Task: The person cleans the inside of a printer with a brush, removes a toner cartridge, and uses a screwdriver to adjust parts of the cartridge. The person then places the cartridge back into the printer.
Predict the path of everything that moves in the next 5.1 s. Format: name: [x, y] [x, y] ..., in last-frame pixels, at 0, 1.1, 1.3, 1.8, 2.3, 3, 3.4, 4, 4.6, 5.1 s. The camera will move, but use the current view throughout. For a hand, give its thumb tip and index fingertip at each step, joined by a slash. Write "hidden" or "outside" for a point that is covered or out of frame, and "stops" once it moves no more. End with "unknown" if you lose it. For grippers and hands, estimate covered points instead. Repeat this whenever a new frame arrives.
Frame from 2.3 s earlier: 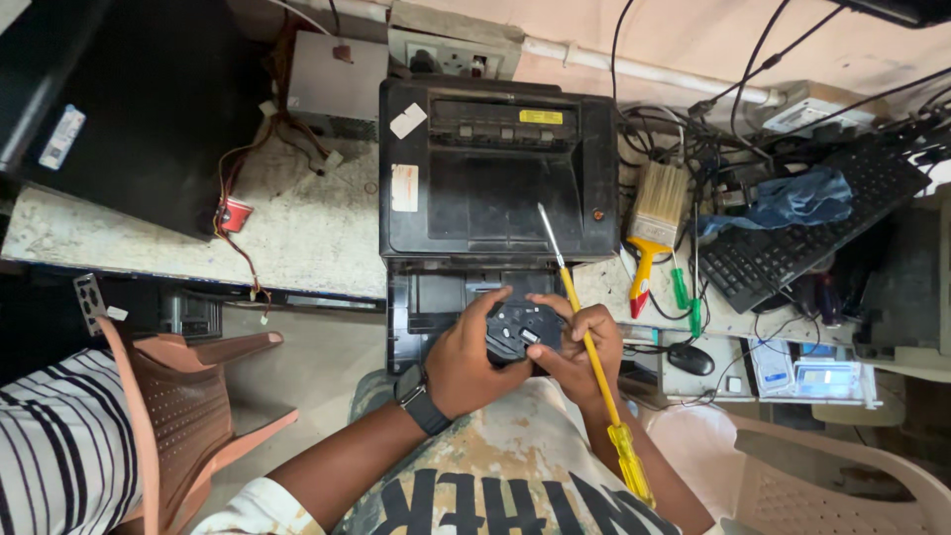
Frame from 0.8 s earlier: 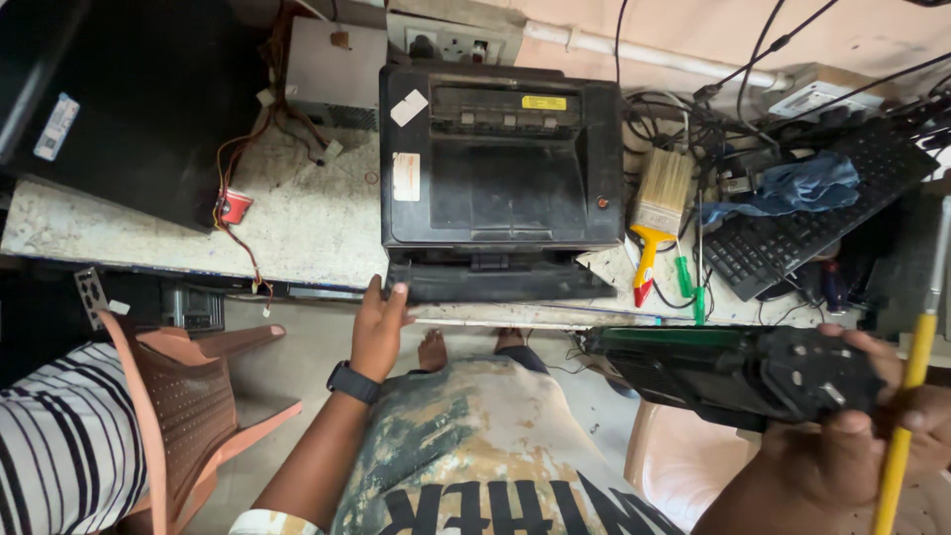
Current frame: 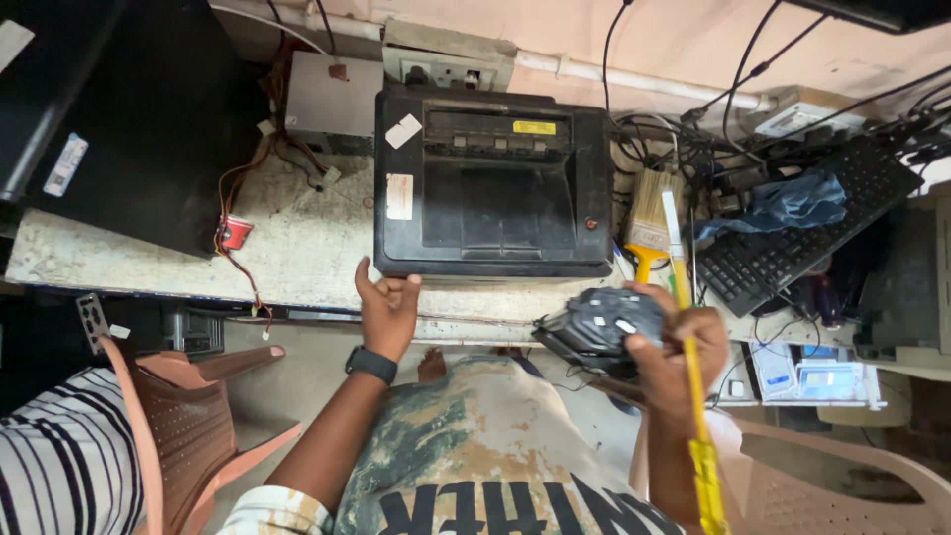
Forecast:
black toner cartridge: [602, 328] [567, 332] [575, 342] [576, 347] [552, 324] [553, 306] [552, 305] [565, 306] stops
long yellow screwdriver: [691, 364] [639, 367] [650, 385] [642, 381] [627, 350] [630, 339] [662, 345] [673, 344] [779, 435] [686, 333]
left hand: [415, 281]/[370, 264] [524, 289]/[526, 275] [584, 272]/[603, 239] [600, 274]/[623, 229] [541, 362]/[534, 290] [549, 333]/[541, 276] [541, 325]/[529, 273] [544, 332]/[512, 270] [620, 397]/[628, 376] [692, 409]/[692, 376]
right hand: [634, 341]/[679, 332] [578, 357]/[617, 343] [590, 376]/[627, 359] [586, 383]/[624, 365] [566, 341]/[598, 323] [573, 327]/[596, 306] [638, 314]/[623, 306] [638, 314]/[623, 305] [743, 348]/[693, 349] [677, 309]/[708, 283]

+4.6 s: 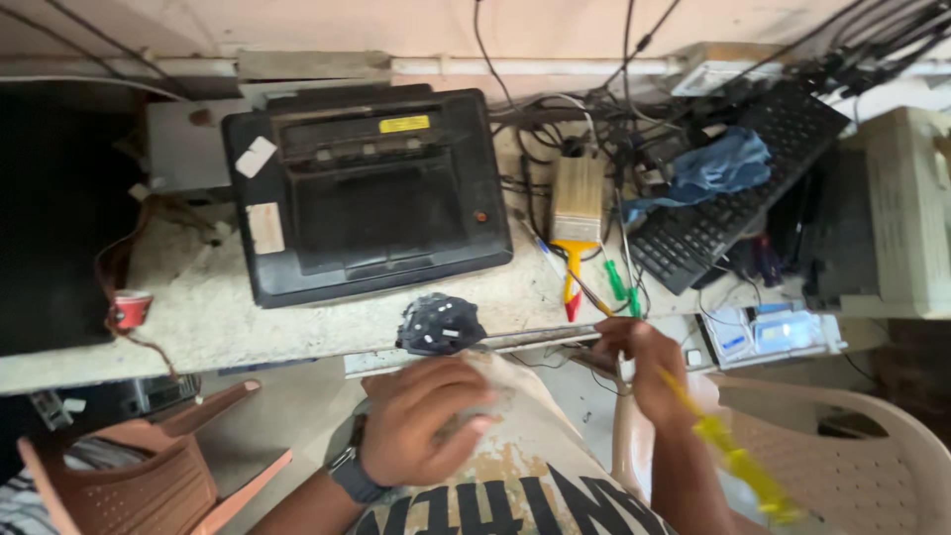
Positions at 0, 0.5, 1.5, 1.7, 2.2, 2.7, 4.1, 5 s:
long yellow screwdriver: [691, 409] [572, 322] [306, 341] [277, 332] [354, 378] [339, 386] [350, 370] [298, 354]
small metal screw: hidden hidden hidden hidden [524, 324] [515, 349] [508, 336] [492, 294]
left hand: [482, 418]/[487, 394] [583, 405]/[588, 366] [347, 426]/[342, 428] [291, 409]/[290, 390] [280, 407]/[280, 387] [262, 416]/[258, 393] [274, 400]/[271, 376] [198, 405]/[197, 372]
right hand: [644, 322]/[603, 329] [574, 292]/[604, 258] [532, 279]/[533, 276] [547, 266]/[548, 258] [532, 336]/[526, 316] [526, 360]/[522, 336] [524, 339]/[522, 324] [492, 317]/[483, 277]

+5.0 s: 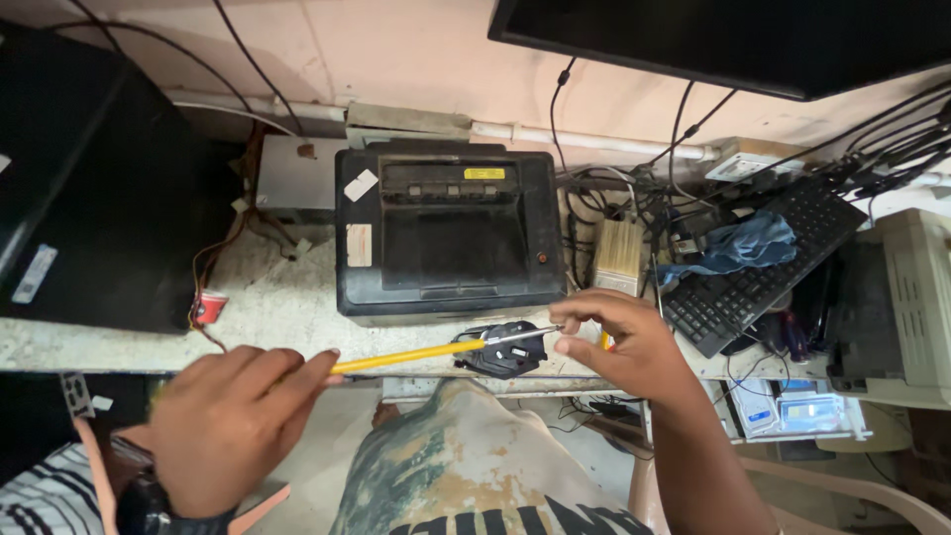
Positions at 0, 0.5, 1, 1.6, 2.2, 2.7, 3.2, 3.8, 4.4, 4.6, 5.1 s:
long yellow screwdriver: [401, 357] [469, 304] [637, 175] [609, 227] [606, 233] [595, 231] [586, 228] [579, 232] [578, 234] [592, 241] [580, 253]
left hand: [317, 389]/[324, 360] [425, 315]/[403, 286] [659, 302]/[710, 210] [594, 282]/[597, 240] [595, 284]/[597, 244] [586, 283]/[590, 245] [579, 279]/[585, 239] [576, 284]/[580, 247] [574, 286]/[581, 250] [583, 293]/[588, 263] [583, 297]/[586, 272]
right hand: [560, 347]/[555, 311] [539, 336]/[518, 298] [547, 307]/[538, 295] [529, 313]/[532, 301] [523, 316]/[530, 304] [524, 315]/[531, 308] [523, 316]/[522, 305] [522, 316]/[522, 299] [518, 318]/[519, 306] [517, 320]/[520, 303] [524, 316]/[524, 300]

